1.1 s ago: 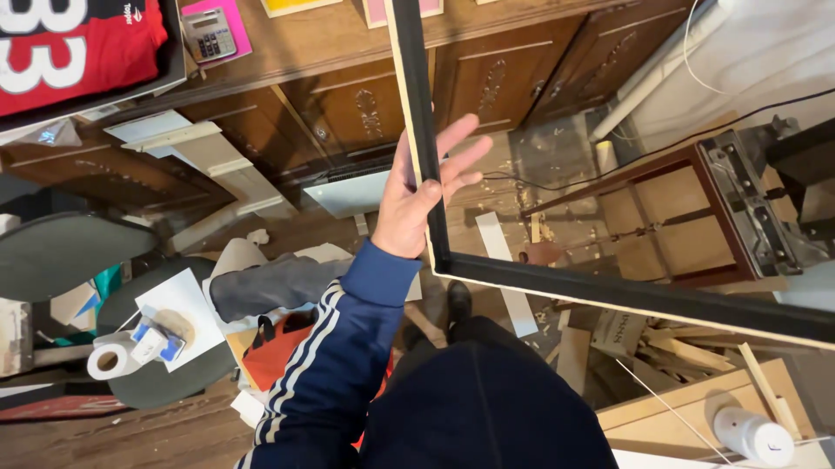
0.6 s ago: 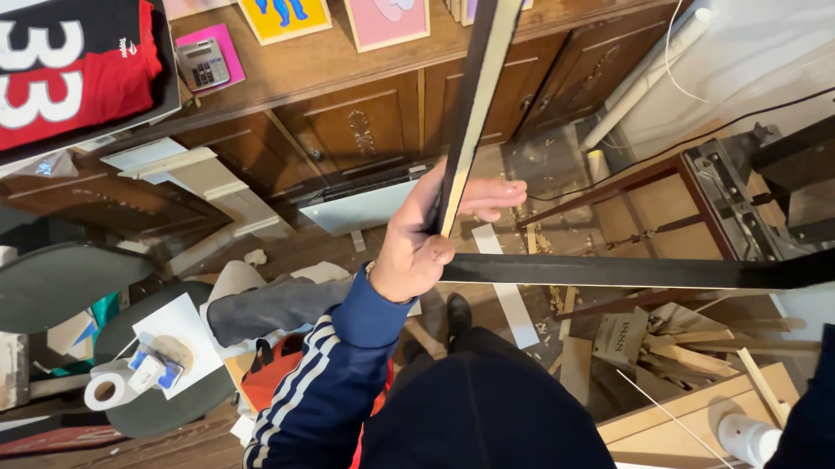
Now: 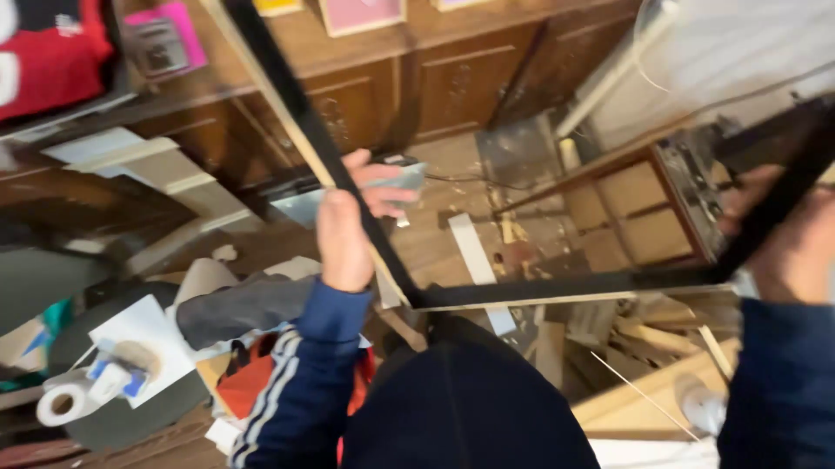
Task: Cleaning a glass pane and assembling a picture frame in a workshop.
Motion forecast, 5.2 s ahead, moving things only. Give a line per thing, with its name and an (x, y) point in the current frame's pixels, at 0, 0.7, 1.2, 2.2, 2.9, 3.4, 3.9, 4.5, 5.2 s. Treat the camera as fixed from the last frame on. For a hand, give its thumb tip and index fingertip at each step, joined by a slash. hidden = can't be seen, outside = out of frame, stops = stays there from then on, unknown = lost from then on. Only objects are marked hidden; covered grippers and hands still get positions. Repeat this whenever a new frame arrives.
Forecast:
large black picture frame: (548, 117) (492, 85) (483, 91) (477, 86) (462, 120) (419, 123) (423, 228) (387, 200) (351, 171)
left hand: (342, 192)/(374, 156) (214, 170)/(282, 94) (221, 146)/(284, 95) (211, 123)/(252, 94) (218, 160)/(261, 131) (215, 170)/(262, 159) (228, 219)/(257, 212) (267, 244)/(259, 216) (237, 217)/(229, 202)
right hand: outside/(765, 211) (758, 189)/(681, 178) (761, 193)/(675, 185) (784, 162)/(717, 158) (643, 242)/(644, 227) (597, 181)/(608, 176) (543, 165)/(539, 146) (479, 155)/(494, 137) (427, 167)/(427, 166)

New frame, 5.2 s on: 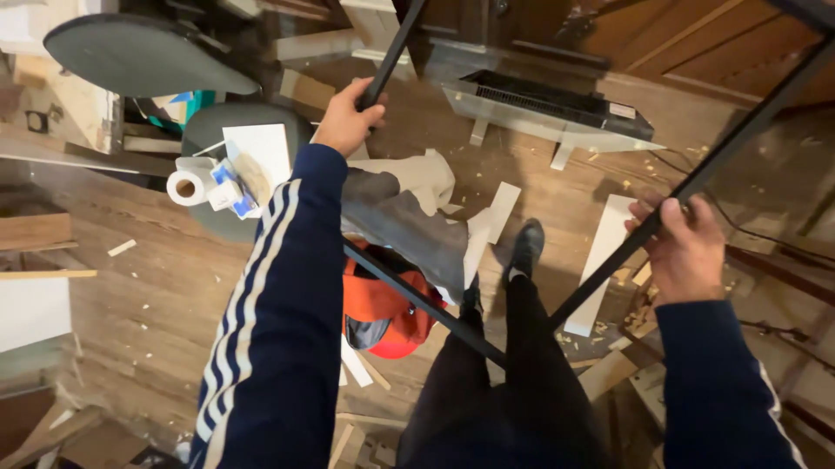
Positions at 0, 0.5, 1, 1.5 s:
large black picture frame: (555, 137) (576, 135) (631, 160) (563, 145)
chair draped with grey and white cloths: (398, 221) (398, 221) (401, 224) (401, 244)
left hand: (380, 111)/(379, 82) (409, 84)/(414, 59) (347, 194)/(348, 204) (345, 231)/(343, 227)
right hand: (670, 206)/(668, 196) (705, 178)/(719, 182) (825, 250)/(811, 270) (694, 218)/(699, 218)

